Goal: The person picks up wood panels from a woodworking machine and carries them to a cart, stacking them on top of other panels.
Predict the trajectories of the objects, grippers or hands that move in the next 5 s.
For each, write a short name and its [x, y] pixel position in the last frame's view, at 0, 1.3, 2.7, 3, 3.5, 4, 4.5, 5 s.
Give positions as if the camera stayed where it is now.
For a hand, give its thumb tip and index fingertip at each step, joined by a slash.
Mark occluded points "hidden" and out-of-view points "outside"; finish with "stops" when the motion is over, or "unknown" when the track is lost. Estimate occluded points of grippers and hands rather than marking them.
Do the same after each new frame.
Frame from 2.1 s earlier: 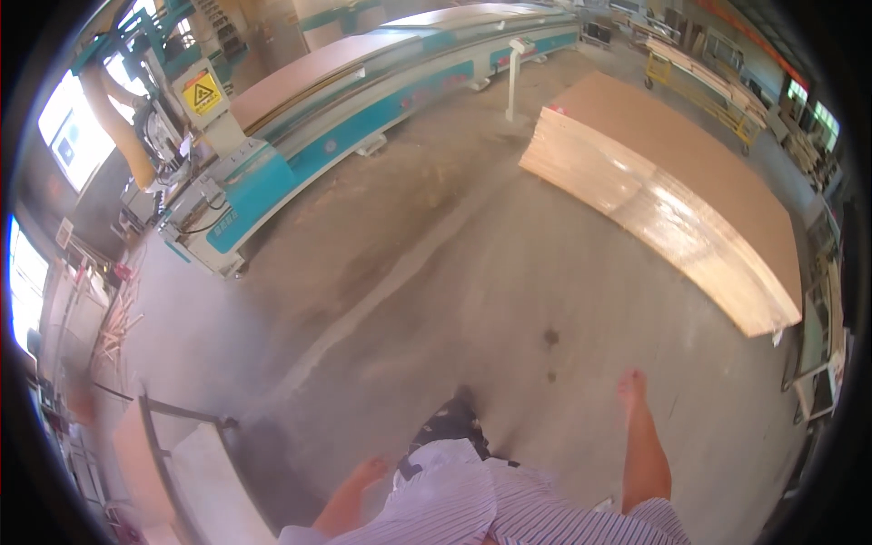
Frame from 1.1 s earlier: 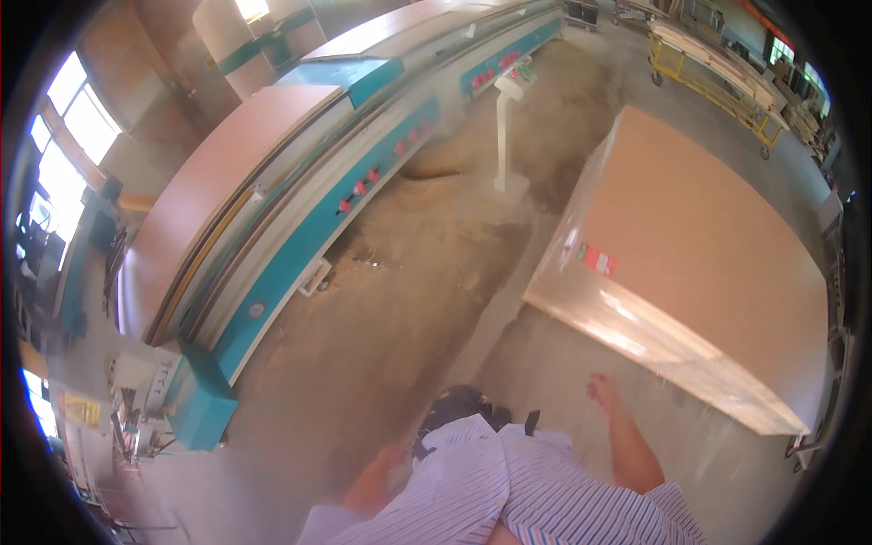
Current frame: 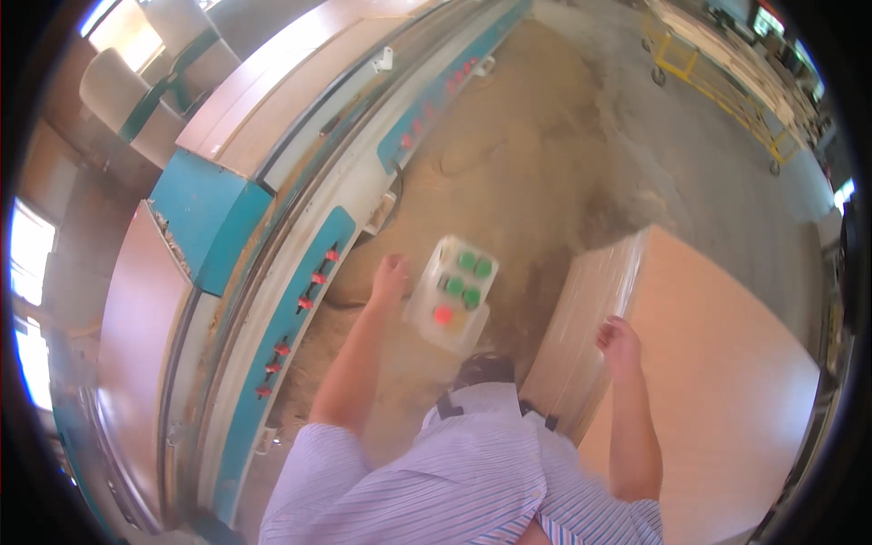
long rectangular wood panel with white label: [266, 84] [266, 84] [259, 92] [263, 92] [275, 89] [273, 88] [296, 84] [293, 49]
left hand: [404, 262]/[400, 258] [438, 177]/[425, 185] [224, 151]/[217, 163] [225, 156]/[220, 168] [232, 163]/[230, 172] [255, 158]/[255, 165] [319, 144]/[312, 153] [321, 75]/[309, 75]
right hand: [615, 321]/[610, 319] [538, 72]/[535, 75] [387, 48]/[381, 46] [401, 45]/[398, 43] [383, 43]/[379, 39] [369, 46]/[365, 43] [342, 46]/[339, 44] [363, 34]/[361, 32]

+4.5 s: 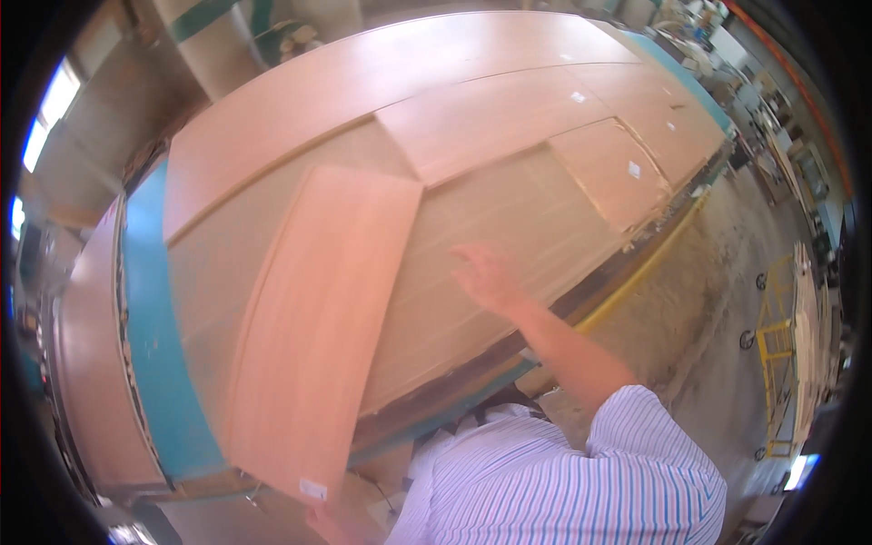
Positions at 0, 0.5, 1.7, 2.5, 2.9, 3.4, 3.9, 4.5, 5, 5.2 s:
long rectangular wood panel with white label: [319, 327] [350, 204] [350, 204] [350, 204] [350, 204] [350, 204] [350, 204] [350, 204] [350, 204] hidden
long rectangular wood panel with white label: [490, 120] [490, 120] [506, 121] [501, 123] [510, 128] [499, 124] [512, 125] [490, 113] [363, 246] [318, 313]
left hand: [323, 502]/[310, 498] [377, 338]/[354, 315] [434, 168]/[424, 174] [419, 161]/[412, 173] [429, 151]/[423, 161] [429, 152]/[427, 154] [441, 142]/[440, 143] [455, 161]/[429, 137] [339, 431]/[314, 398] [321, 484]/[298, 461]
right hand: [459, 272]/[458, 252] [518, 271]/[519, 253] [551, 251]/[551, 236] [494, 182]/[507, 178] [502, 158]/[497, 149] [513, 148]/[507, 147] [531, 138]/[526, 133] [560, 154]/[547, 133] [426, 293]/[393, 247] [370, 364]/[336, 327]

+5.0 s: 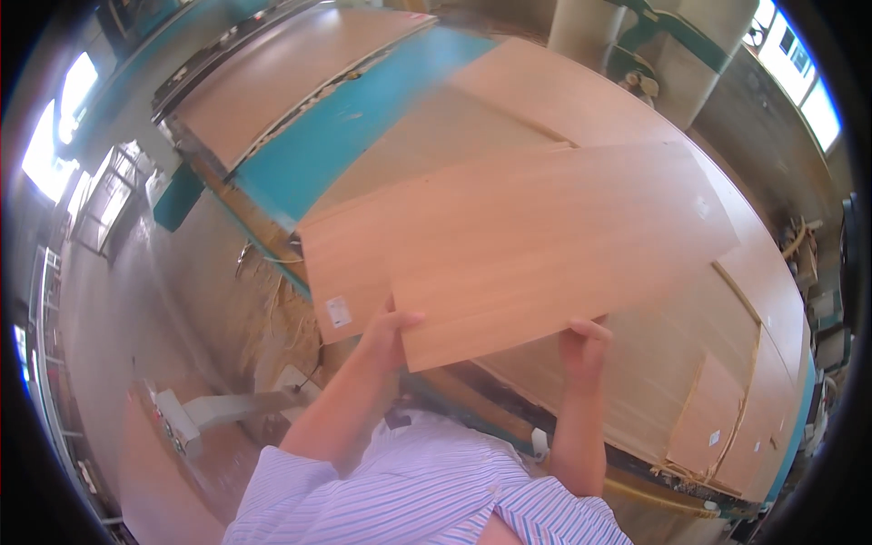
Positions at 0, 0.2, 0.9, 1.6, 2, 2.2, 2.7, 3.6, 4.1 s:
long rectangular wood panel with white label: [365, 245] hidden hidden hidden hidden hidden hidden [508, 288] outside
long rectangular wood panel with white label: [559, 252] [483, 246] [523, 220] [523, 220] [523, 220] [443, 258] [401, 330] [453, 366] outside
left hand: [421, 319]/[427, 281] [343, 325]/[349, 294] [230, 278]/[234, 293] [476, 280]/[468, 284] [468, 308]/[466, 311] [366, 312]/[377, 317] [249, 381]/[270, 382] [252, 322]/[267, 321] [487, 466]/[506, 450]
right hand: [578, 324]/[593, 277] [491, 314]/[500, 269] [439, 378]/[440, 371] [441, 374]/[447, 367] [447, 371]/[450, 365] [437, 379]/[437, 369] [541, 362]/[545, 355] [615, 408]/[613, 405] outside

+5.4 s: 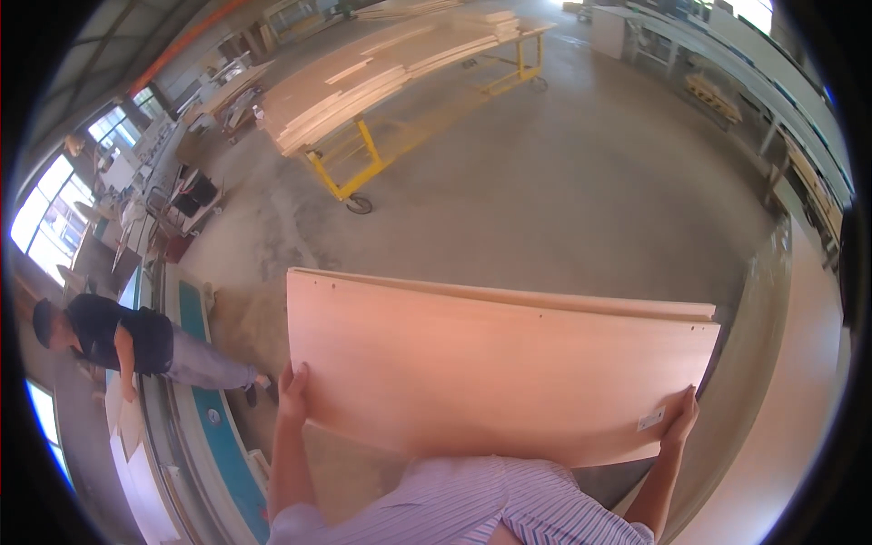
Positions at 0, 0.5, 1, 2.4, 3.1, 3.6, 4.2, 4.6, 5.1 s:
long rectangular wood panel with white label: [507, 296] [528, 120] [520, 57] [430, 41] [422, 38] hidden hidden hidden hidden
long rectangular wood panel with white label: [497, 375] [529, 166] [525, 87] [448, 58] [441, 54] [438, 54] [433, 61] [444, 61] [444, 61]
left hand: [304, 364]/[309, 352] [400, 169]/[397, 171] [433, 88]/[429, 94] [390, 59]/[387, 70] [392, 56]/[389, 64] [407, 55]/[397, 58] [413, 57]/[399, 60] [450, 76]/[443, 81] [478, 128]/[483, 135]
right hand: [693, 390]/[677, 397] [685, 179]/[673, 187] [628, 88]/[623, 95] [490, 33]/[498, 39] [480, 26]/[488, 30] [467, 33]/[463, 32] [478, 41]/[466, 36] [479, 46]/[467, 42] [427, 58]/[419, 65]

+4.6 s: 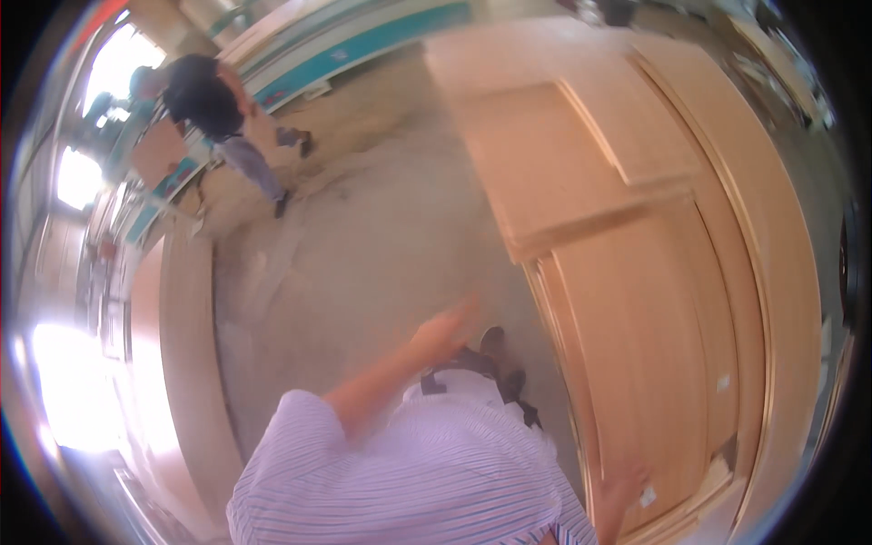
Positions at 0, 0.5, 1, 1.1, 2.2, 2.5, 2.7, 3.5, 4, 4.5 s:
left hand: [470, 336]/[472, 316] [378, 322]/[382, 328] [329, 191]/[334, 197] [324, 191]/[326, 199] [267, 76]/[270, 80] [255, 59]/[256, 62] [252, 51]/[251, 54] stops
right hand: [600, 476]/[638, 461] [436, 273]/[448, 251] [343, 160]/[354, 157] [336, 135]/[345, 133] [287, 40]/[289, 41] [287, 24]/[289, 23] [291, 22]/[295, 19] [305, 19]/[310, 14] [293, 12]/[298, 7] [302, 18]/[307, 18]

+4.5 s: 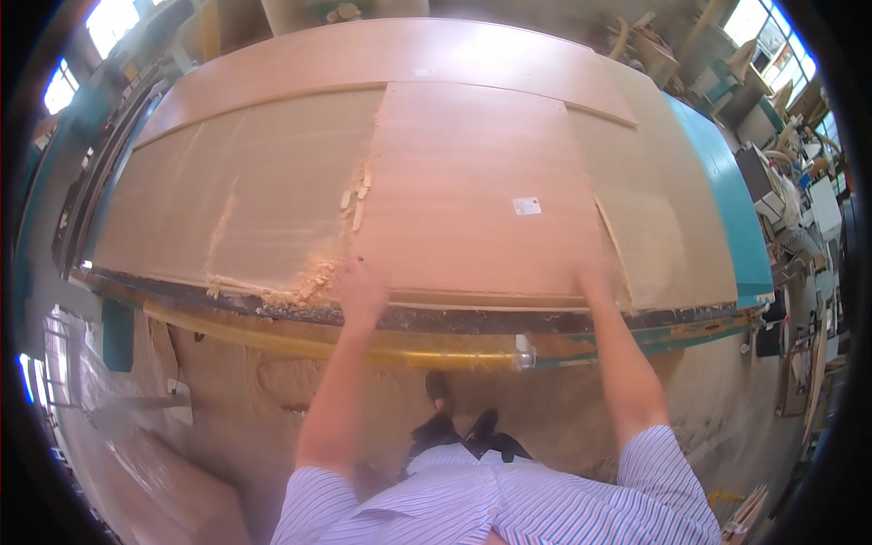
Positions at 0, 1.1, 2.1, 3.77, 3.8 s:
wide squarish wood panel with white label: [477, 185] [466, 181] [485, 289] [632, 480] [640, 492]
left hand: [381, 273]/[355, 259] [379, 246]/[363, 252] [358, 384]/[339, 382] [475, 434]/[467, 410] [506, 442]/[496, 419]
right hand: [585, 264]/[592, 270] [605, 247]/[621, 258] [611, 371]/[611, 376] outside outside

